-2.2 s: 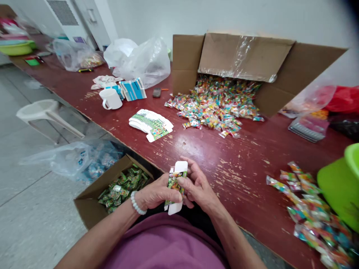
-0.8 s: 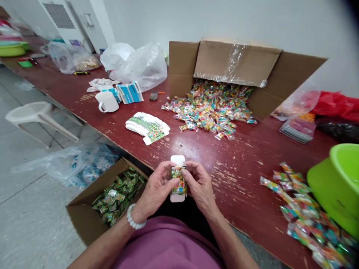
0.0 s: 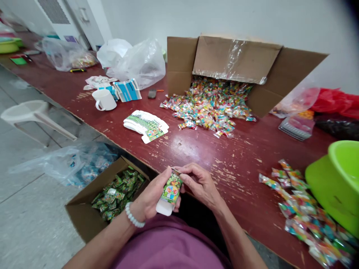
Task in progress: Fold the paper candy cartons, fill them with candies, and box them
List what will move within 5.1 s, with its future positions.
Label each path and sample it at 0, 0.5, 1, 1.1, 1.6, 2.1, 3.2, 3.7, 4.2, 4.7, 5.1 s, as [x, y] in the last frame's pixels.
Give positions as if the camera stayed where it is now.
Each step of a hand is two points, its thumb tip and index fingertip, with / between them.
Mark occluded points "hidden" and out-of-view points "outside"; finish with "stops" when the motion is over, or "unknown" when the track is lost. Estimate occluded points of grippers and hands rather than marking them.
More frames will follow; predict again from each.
green printed candy carton: [171, 190] [175, 190] [168, 183] [169, 192] [142, 218] [170, 183] [169, 186] [166, 188] [166, 188] [164, 192] [161, 190]
orange-red wrapped candy: hidden hidden hidden hidden [185, 145] [188, 163] [180, 173] hidden hidden hidden hidden
left hand: [174, 168]/[183, 170] [176, 170]/[187, 175] [173, 170]/[175, 165] [171, 178]/[174, 175] [142, 219]/[148, 212] [171, 186]/[175, 177] [172, 191]/[176, 178] [168, 168]/[177, 174] [169, 171]/[176, 171] [168, 168]/[178, 169] [166, 169]/[175, 167]

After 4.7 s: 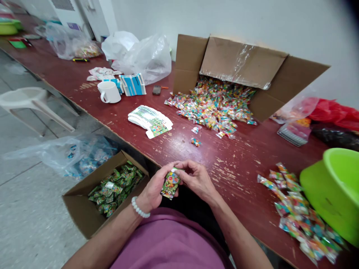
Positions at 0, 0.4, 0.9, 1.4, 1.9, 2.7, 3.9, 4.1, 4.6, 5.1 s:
green printed candy carton: [170, 185] [167, 183] [150, 178] hidden hidden hidden hidden hidden hidden hidden
green printed candy carton: [158, 128] [158, 128] [158, 128] [158, 128] [171, 147] [169, 175] [174, 176] [173, 179] stops
left hand: [174, 162]/[183, 164] [172, 164]/[180, 162] [151, 160]/[157, 159] [150, 134]/[144, 134] [162, 153]/[157, 157] [172, 176]/[181, 177] [177, 169]/[177, 162] [177, 169]/[171, 160] [172, 161]/[180, 169] [171, 162]/[183, 167]
right hand: [175, 171]/[177, 172] [173, 177]/[172, 175] [148, 191]/[151, 162] [172, 166]/[170, 161] [184, 152]/[185, 147] [174, 170]/[172, 153] [182, 160]/[182, 159] [181, 163]/[179, 164] [177, 165]/[178, 168] [179, 167]/[178, 168]

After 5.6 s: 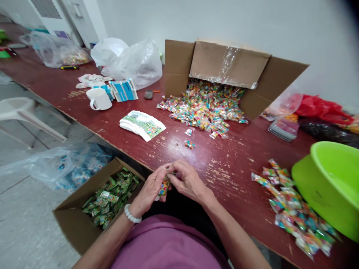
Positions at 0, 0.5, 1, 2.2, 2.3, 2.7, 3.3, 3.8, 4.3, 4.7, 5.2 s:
green printed candy carton: [163, 187] [158, 174] [160, 170] [169, 187] [170, 186] [167, 188] [168, 188] [126, 180] hidden hidden hidden
green printed candy carton: [149, 127] [149, 127] [149, 127] [149, 127] [149, 127] [149, 127] [149, 127] [149, 127] [149, 127] [158, 136] [174, 196]
blue-orange wrapped candy: [189, 144] [192, 146] [178, 165] hidden hidden hidden hidden hidden hidden hidden hidden
left hand: [168, 170]/[173, 166] [164, 171]/[160, 163] [158, 166]/[152, 162] [172, 170]/[180, 177] [174, 172]/[179, 175] [169, 164]/[180, 173] [171, 167]/[180, 173] [128, 165]/[132, 164] [154, 135]/[147, 130] [156, 141]/[152, 139] [175, 200]/[187, 201]
right hand: [170, 174]/[170, 178] [190, 148]/[192, 148] [181, 169]/[179, 166] [178, 172]/[178, 166] [175, 174]/[175, 171] [177, 178]/[172, 180] [173, 179]/[172, 179] [182, 167]/[186, 158] [188, 167]/[185, 165] [188, 164]/[188, 160] [177, 175]/[174, 169]

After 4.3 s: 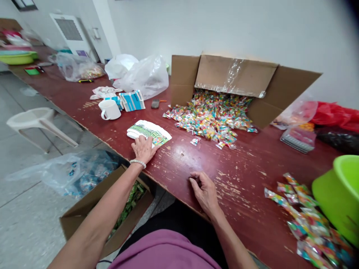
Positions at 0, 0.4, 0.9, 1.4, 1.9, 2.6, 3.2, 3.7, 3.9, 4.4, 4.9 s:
green printed candy carton: [156, 137] [163, 147] [179, 220] [178, 206] [183, 200] [187, 212] [186, 206] [178, 205] [174, 205] [165, 199] [143, 224]
pink-white wrapped candy: [195, 141] [195, 141] [195, 141] [195, 141] [195, 141] [195, 141] [195, 141] [195, 141] [195, 141] [195, 141] [190, 154]
left hand: [159, 145]/[153, 140] [161, 151]/[157, 149] [180, 221]/[193, 221] [188, 219]/[189, 211] [184, 196]/[179, 180] [184, 192]/[175, 180] [185, 182]/[184, 181] [181, 182]/[186, 183] [175, 179]/[186, 184] [167, 177]/[177, 178] [149, 220]/[151, 207]
right hand: [193, 179]/[191, 177] [193, 177]/[193, 172] [182, 191]/[179, 183] [183, 199]/[182, 177] [187, 185]/[192, 174] [185, 187]/[185, 186] [184, 189]/[184, 188] [183, 187]/[184, 189] [180, 187]/[182, 190] [173, 184]/[169, 185] [192, 151]/[191, 149]

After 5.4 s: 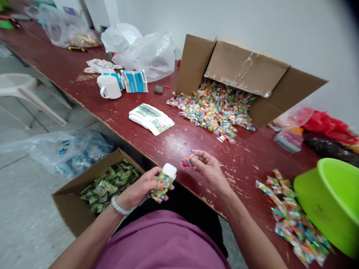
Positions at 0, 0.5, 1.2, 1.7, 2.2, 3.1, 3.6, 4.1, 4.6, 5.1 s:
green printed candy carton: [163, 184] [169, 187] [169, 191] [167, 189] [163, 185] hidden hidden hidden hidden hidden
green printed candy carton: [158, 121] [158, 121] [158, 121] [158, 121] [158, 121] [158, 121] [160, 125] [178, 178] [178, 181] [186, 176]
pink-white wrapped candy: [187, 161] [175, 177] hidden hidden hidden hidden hidden hidden hidden hidden
left hand: [165, 188]/[168, 180] [175, 185]/[179, 177] [170, 167]/[178, 176] [168, 166]/[179, 168] [166, 170]/[174, 166] [157, 133]/[151, 124] [163, 131]/[157, 125] [186, 188]/[190, 183] [192, 190]/[191, 185] [189, 177]/[181, 162]
right hand: [191, 158]/[191, 153] [179, 178]/[175, 175] [176, 177]/[172, 178] [172, 177]/[174, 177] [160, 200]/[166, 175] [182, 165]/[180, 161] [183, 163]/[180, 161] unknown

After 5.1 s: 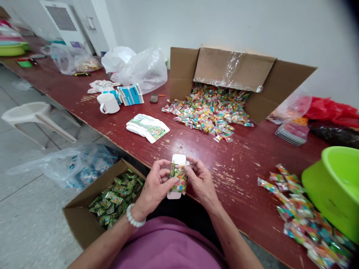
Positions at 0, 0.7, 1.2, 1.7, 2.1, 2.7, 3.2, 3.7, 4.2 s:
green printed candy carton: [178, 178] [173, 189] [174, 184] [173, 186] [176, 190] [149, 200] [170, 180] [174, 185] [173, 189]
colourful wrapped candy: hidden hidden hidden hidden [215, 137] [207, 149] [200, 162] hidden hidden
left hand: [180, 179]/[173, 165] [177, 174]/[174, 163] [174, 166]/[184, 179] [176, 169]/[183, 170] [181, 187]/[181, 185] [152, 204]/[153, 199] [177, 183]/[179, 177] [178, 172]/[183, 178] [178, 171]/[181, 176]
right hand: [185, 167]/[184, 162] [182, 173]/[182, 174] [179, 171]/[181, 172] [180, 181]/[179, 181] [210, 140]/[212, 134] [206, 156]/[203, 157] [200, 159]/[204, 159] [189, 169]/[186, 169] [183, 172]/[181, 170]

